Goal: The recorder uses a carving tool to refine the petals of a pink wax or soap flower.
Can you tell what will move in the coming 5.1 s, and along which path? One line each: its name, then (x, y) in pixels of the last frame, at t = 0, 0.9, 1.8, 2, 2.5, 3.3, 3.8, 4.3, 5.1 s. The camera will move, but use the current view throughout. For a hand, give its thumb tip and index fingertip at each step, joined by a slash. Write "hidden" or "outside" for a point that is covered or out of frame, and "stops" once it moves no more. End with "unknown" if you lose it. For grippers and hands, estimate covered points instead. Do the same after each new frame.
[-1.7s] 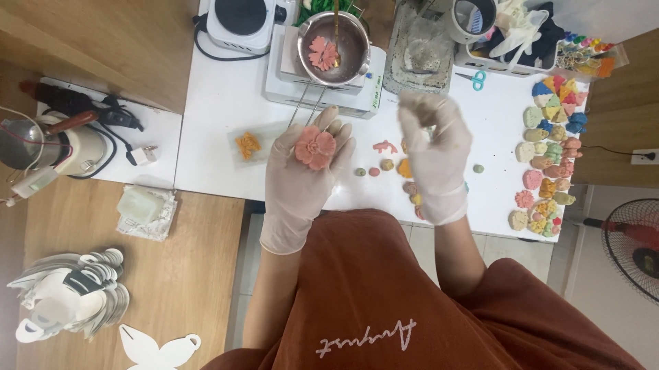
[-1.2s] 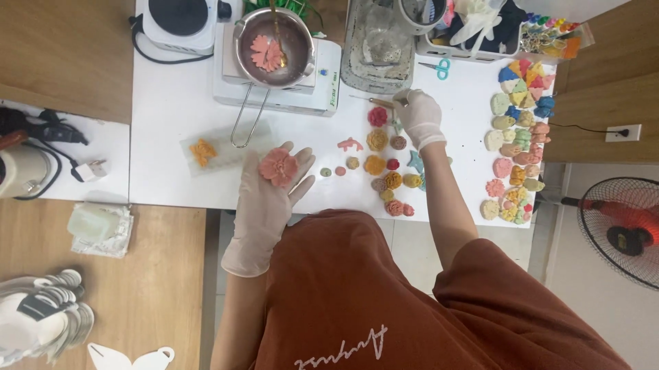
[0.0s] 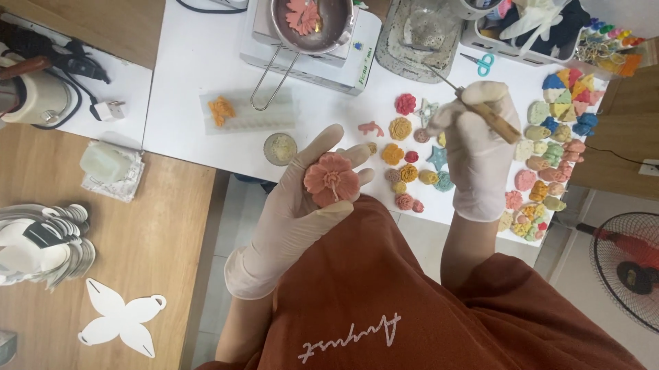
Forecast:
pink wax flower: (332, 179) (326, 175) (323, 175) (324, 175) (319, 173) (317, 183) stops
wooden-handled carving tool: (477, 106) (400, 214) (395, 206) (398, 207) (375, 178) (366, 188) (361, 189) stops
left hand: (350, 206)/(338, 130) (340, 199)/(328, 127) (340, 198)/(327, 128) (339, 197)/(328, 130) (332, 194)/(319, 128) (336, 201)/(314, 136) (335, 204)/(316, 138) (335, 205)/(317, 138) (337, 205)/(323, 140)
right hand: (453, 117)/(456, 97) (389, 225)/(365, 212) (379, 214)/(362, 198) (384, 216)/(372, 198) (339, 183)/(357, 178) (331, 193)/(349, 182) (327, 194)/(343, 184) (325, 198)/(339, 185) (328, 194)/(338, 183)

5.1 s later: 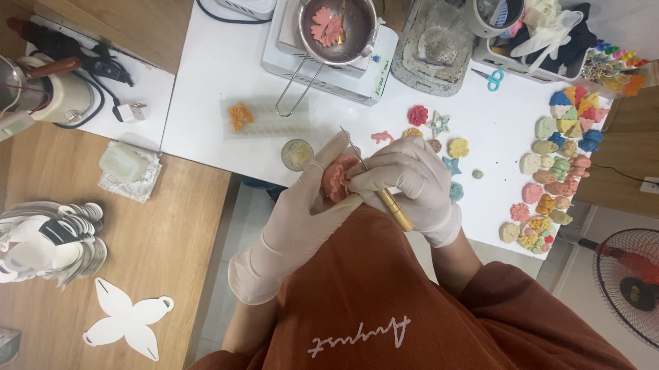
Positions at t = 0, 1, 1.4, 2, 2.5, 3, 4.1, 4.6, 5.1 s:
pink wax flower: (339, 177) (321, 175) (325, 176) (343, 190) (340, 185) (340, 184) (338, 177) stops
wooden-handled carving tool: (378, 184) (364, 20) (492, 117) (447, 218) (427, 215) (420, 205) (408, 190) (419, 178) (414, 187)
left hand: (356, 201)/(343, 138) (331, 192)/(321, 140) (339, 202)/(323, 131) (358, 220)/(345, 143) (358, 211)/(342, 135) (356, 207)/(341, 136) (353, 199)/(340, 135) (356, 198)/(339, 129) (354, 193)/(339, 129)
right hand: (348, 190)/(360, 177) (347, 24)/(353, 8) (476, 112)/(441, 111) (436, 235)/(393, 215) (409, 227)/(386, 207) (400, 212)/(386, 200) (383, 189)/(380, 190) (411, 185)/(394, 179) (397, 188)/(385, 180)

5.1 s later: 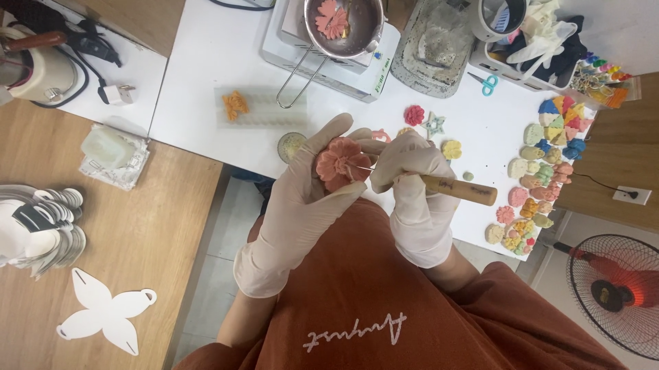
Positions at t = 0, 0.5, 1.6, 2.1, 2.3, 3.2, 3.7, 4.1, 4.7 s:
pink wax flower: (342, 164) (332, 160) (331, 161) (343, 168) (343, 167) (347, 163) (365, 180) (360, 186) (341, 162)
wooden-handled carving tool: (422, 182) (445, 182) (384, 174) (452, 148) (450, 140) (441, 133) (429, 144) (419, 142) (443, 149)
left hand: (358, 186)/(345, 121) (343, 174)/(335, 121) (350, 188)/(330, 121) (348, 190)/(347, 125) (349, 190)/(347, 125) (354, 182)/(351, 123) (355, 163)/(369, 159) (353, 155)/(369, 161) (316, 129)/(342, 136)
right hand: (407, 183)/(391, 174) (425, 183)/(403, 158) (335, 170)/(362, 170) (398, 147)/(441, 144) (409, 141)/(442, 146) (425, 140)/(438, 131) (394, 150)/(419, 147) (379, 150)/(406, 147) (470, 131)/(446, 118)

